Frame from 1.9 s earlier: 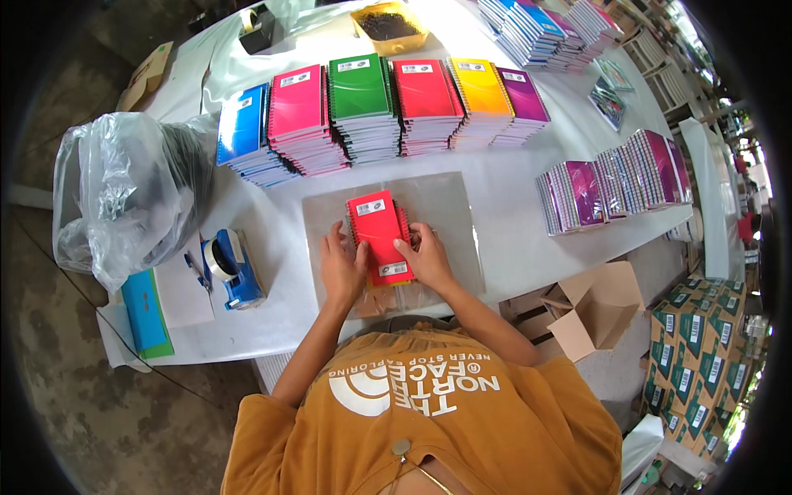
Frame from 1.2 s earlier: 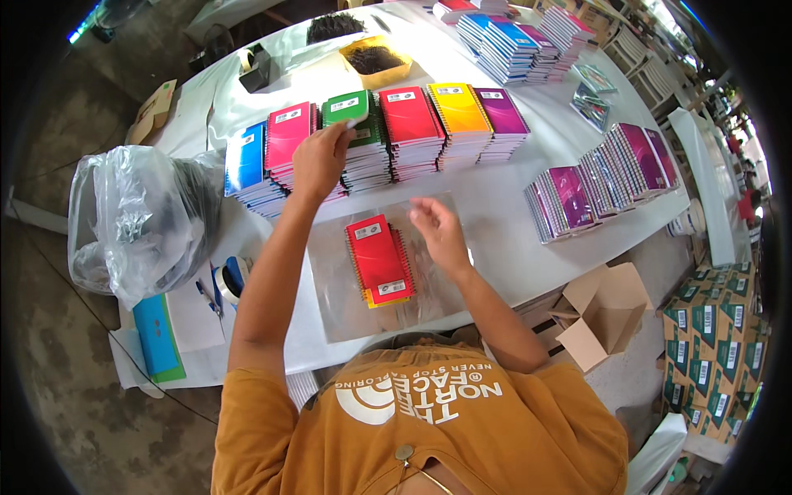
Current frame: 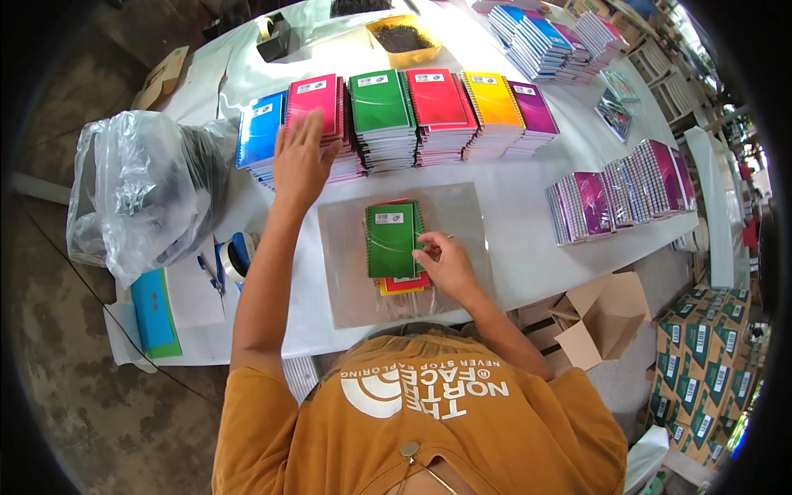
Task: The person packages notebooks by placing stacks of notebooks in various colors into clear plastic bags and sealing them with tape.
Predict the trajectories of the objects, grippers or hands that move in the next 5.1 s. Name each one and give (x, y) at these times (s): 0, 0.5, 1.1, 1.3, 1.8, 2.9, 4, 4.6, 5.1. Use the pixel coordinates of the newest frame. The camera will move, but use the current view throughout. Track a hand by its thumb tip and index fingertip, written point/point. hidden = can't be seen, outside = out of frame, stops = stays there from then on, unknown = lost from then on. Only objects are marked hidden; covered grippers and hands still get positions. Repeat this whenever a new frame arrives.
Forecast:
stack of assorted spiral notebooks: (402, 283) (402, 283) (403, 286) (403, 249) (386, 269) (394, 284) (408, 285) (399, 245) (400, 247)
green spiral notebook: (391, 240) (382, 262) (382, 262) (382, 262) hidden hidden hidden hidden hidden
pink spiral notebook: (313, 101) (411, 271) (406, 244) (420, 259) hidden hidden hidden hidden hidden
blue spiral notebook: (260, 129) (260, 129) (358, 190) (386, 242) (375, 280) hidden (404, 285) (397, 243) (398, 246)
left hand: (332, 135)/(319, 107) (375, 236)/(390, 226) (352, 247)/(367, 220) (384, 273)/(355, 241) (362, 281)/(357, 244) (393, 294)/(389, 268) (418, 323)/(410, 307) (404, 272)/(393, 272) (386, 234)/(365, 215)
right hand: (415, 253)/(422, 242) (443, 223)/(396, 228) (413, 238)/(411, 234) (406, 227)/(397, 239) (384, 296)/(390, 234) (404, 292)/(407, 253) (424, 318)/(426, 299) (410, 271)/(421, 267) (424, 266)/(433, 227)

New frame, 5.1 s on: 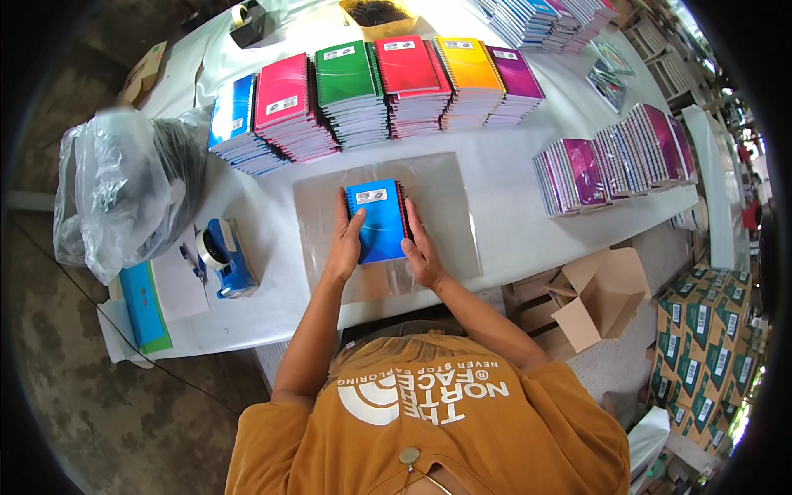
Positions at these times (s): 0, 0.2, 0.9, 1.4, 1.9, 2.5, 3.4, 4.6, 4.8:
clear plastic wrapping sheet: (371, 278) (371, 278) (382, 269) (382, 238) (382, 233) (379, 226) stops
left hand: (362, 209)/(341, 191) (362, 215)/(341, 192) (333, 236)/(305, 227) (341, 224)/(320, 215) (340, 244)/(334, 258) (387, 233)/(381, 228) (356, 226)/(344, 197) (220, 240)/(232, 249) (209, 258)/(224, 255)
right hand: (402, 241)/(412, 200) (399, 247)/(410, 201) (447, 213)/(457, 195) (430, 212)/(443, 197) (444, 225)/(450, 224) (383, 226)/(390, 235) (370, 241)/(377, 240) (386, 243)/(364, 214) (384, 243)/(362, 210)

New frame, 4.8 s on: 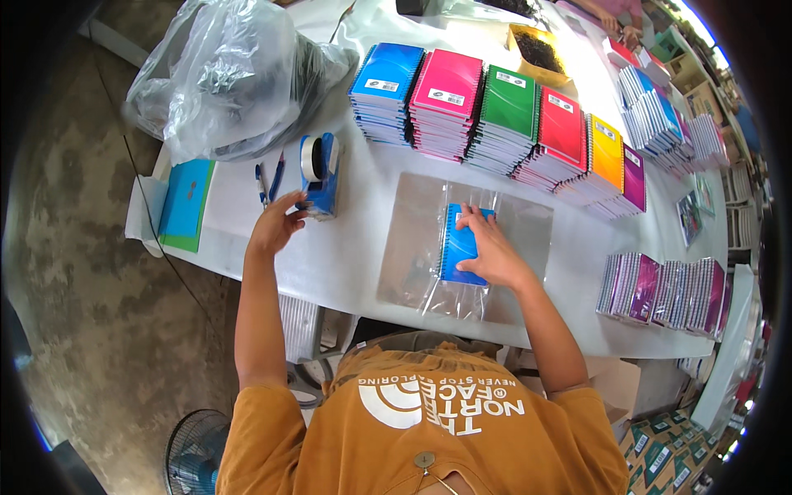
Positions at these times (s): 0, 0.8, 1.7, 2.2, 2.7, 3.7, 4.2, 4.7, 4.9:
stack of assorted spiral notebooks: (467, 245) (461, 243) (463, 220) (466, 225) (464, 225) (467, 228) (458, 230) (455, 219) (439, 219)
blue spiral notebook: (463, 245) (455, 242) (444, 239) (437, 237) (441, 241) (449, 249) hidden hidden hidden
clear plastic wrapping sheet: (463, 250) (465, 252) (467, 221) (461, 232) (466, 228) (461, 236) (459, 232) (450, 224) (430, 228)
left hand: (288, 191)/(304, 195) (428, 221)/(402, 198) (476, 269)/(464, 217) (470, 211)/(470, 196) (446, 262)/(455, 248) (271, 203)/(275, 213) (454, 248)/(448, 272) (446, 294)/(447, 290) (426, 244)/(417, 201)
right hand: (463, 266)/(460, 226) (456, 261)/(475, 197) (467, 235)/(496, 208) (458, 249)/(456, 221) (464, 248)/(468, 236) (467, 247)/(468, 247) (458, 255)/(460, 229) (442, 240)/(466, 175) (471, 261)/(498, 198)

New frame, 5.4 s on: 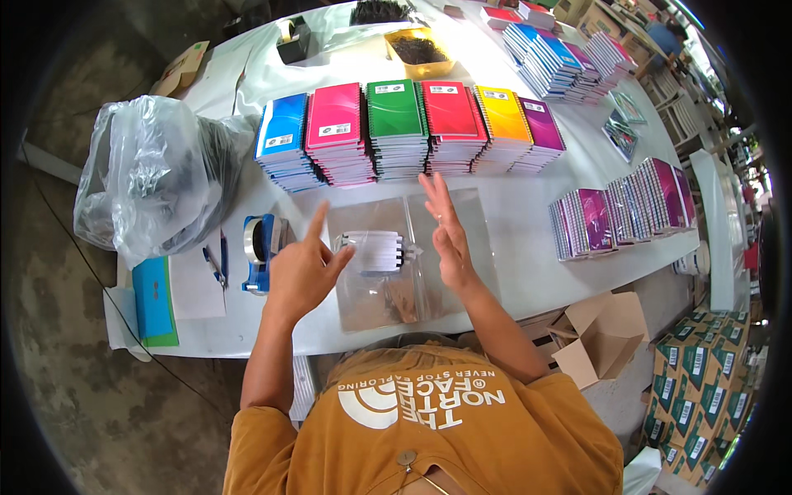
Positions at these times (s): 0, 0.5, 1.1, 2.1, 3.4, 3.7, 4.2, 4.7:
stack of assorted spiral notebooks: (372, 252) (374, 248) (375, 233) (373, 237) (363, 243) (365, 243) (368, 246) (362, 259)
clear plastic wrapping sheet: (372, 252) (374, 250) (375, 236) (373, 237) (359, 242) (363, 242) (368, 247) (362, 259)
left hand: (337, 241)/(326, 206) (285, 230)/(268, 195) (360, 262)/(364, 246) (358, 219)/(360, 216) (252, 275)/(255, 278) (264, 320)/(268, 323) (371, 262)/(380, 287) (360, 289)/(346, 247)
right hand: (426, 234)/(441, 174) (374, 290)/(419, 230) (386, 226)/(406, 200) (363, 260)/(358, 234) (368, 261)/(364, 253) (377, 262)/(379, 263) (380, 263)/(378, 253) (385, 273)/(382, 241)

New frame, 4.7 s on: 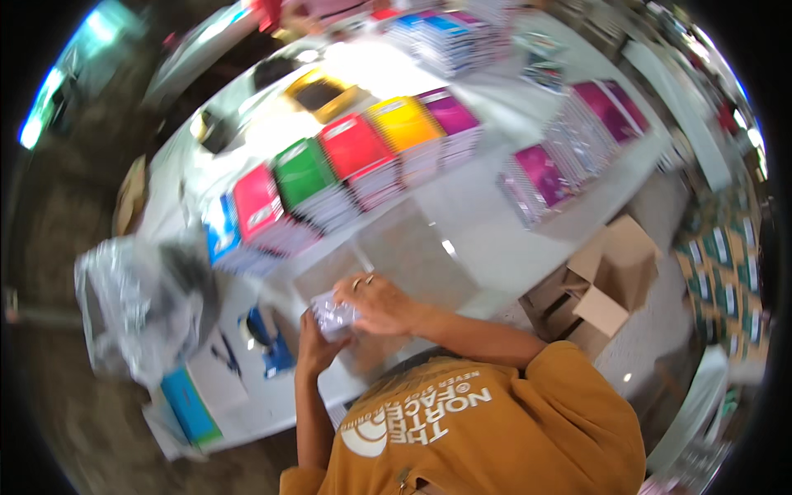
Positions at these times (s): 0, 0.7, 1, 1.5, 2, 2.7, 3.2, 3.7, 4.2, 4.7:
stack of assorted spiral notebooks: (334, 314) (549, 162) stops
clear plastic wrapping sheet: (334, 314) (549, 162) stops
purple spiral notebook: (448, 111) (448, 111) (445, 106) (367, 175) (372, 277) (377, 279) hidden hidden hidden hidden
purple spiral notebook: hidden hidden hidden (462, 113) (445, 110) (459, 114) stops
yellow spiral notebook: (405, 124) (405, 124) (405, 124) (405, 124) (405, 124) (401, 118) (338, 266) (360, 278) (331, 278) (331, 278)
yellow spiral notebook: hidden hidden hidden hidden hidden hidden (360, 243) (383, 281) stops
red spiral notebook: (355, 146) (355, 146) (355, 146) (355, 146) (355, 146) (355, 146) (355, 146) (355, 146) (363, 143) (454, 198)
green spiral notebook: (304, 171) (304, 171) (304, 171) (304, 171) (304, 171) (304, 171) (304, 171) (304, 171) (299, 164) (369, 279)
left hand: (348, 337)/(321, 305) (502, 172)/(524, 138) (456, 131)/(448, 124) (354, 201)/(350, 178) (400, 313)/(385, 291) (381, 317)/(356, 298) (346, 275)/(333, 265) (350, 286)/(324, 264) (319, 189)/(313, 178) (380, 318)/(382, 297)
right hand: (357, 319)/(339, 294) (544, 264)/(561, 241) (501, 257)/(503, 235) (488, 242)/(486, 224) (442, 132)/(457, 103) (424, 127)/(444, 110) (378, 278)/(384, 260) (360, 191)/(351, 163) (409, 139)/(409, 121) (464, 227)/(457, 207)

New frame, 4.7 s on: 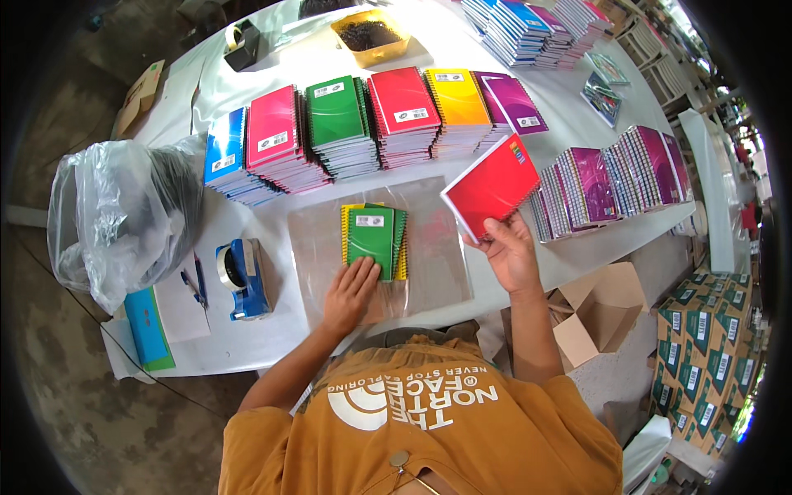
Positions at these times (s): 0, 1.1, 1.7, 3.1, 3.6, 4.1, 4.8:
red spiral notebook: (491, 188) (375, 238) (395, 250) hidden hidden hidden hidden
green spiral notebook: (370, 241) (350, 248) (350, 248) hidden hidden hidden hidden
pink spiral notebook: (271, 126) (277, 120) (368, 234) (359, 210) hidden hidden hidden
blue spiral notebook: (224, 146) (224, 146) (224, 146) (378, 241) (384, 290) (382, 294) (388, 268)
stack of assorted spiral notebooks: (374, 244) (375, 240) (373, 241) (378, 239) (377, 275) (381, 277) (392, 266)
left hand: (370, 284)/(378, 263) (279, 160)/(270, 140) (377, 273)/(371, 244) (371, 255)/(349, 228) (378, 297)/(350, 243) (395, 303)/(362, 255) (224, 185)/(217, 163)
right hand: (492, 221)/(490, 198) (397, 257)/(413, 220) (391, 245)/(403, 223) (385, 231)/(390, 227) (389, 292)/(415, 223) (380, 308)/(391, 248) (393, 258)/(384, 241)

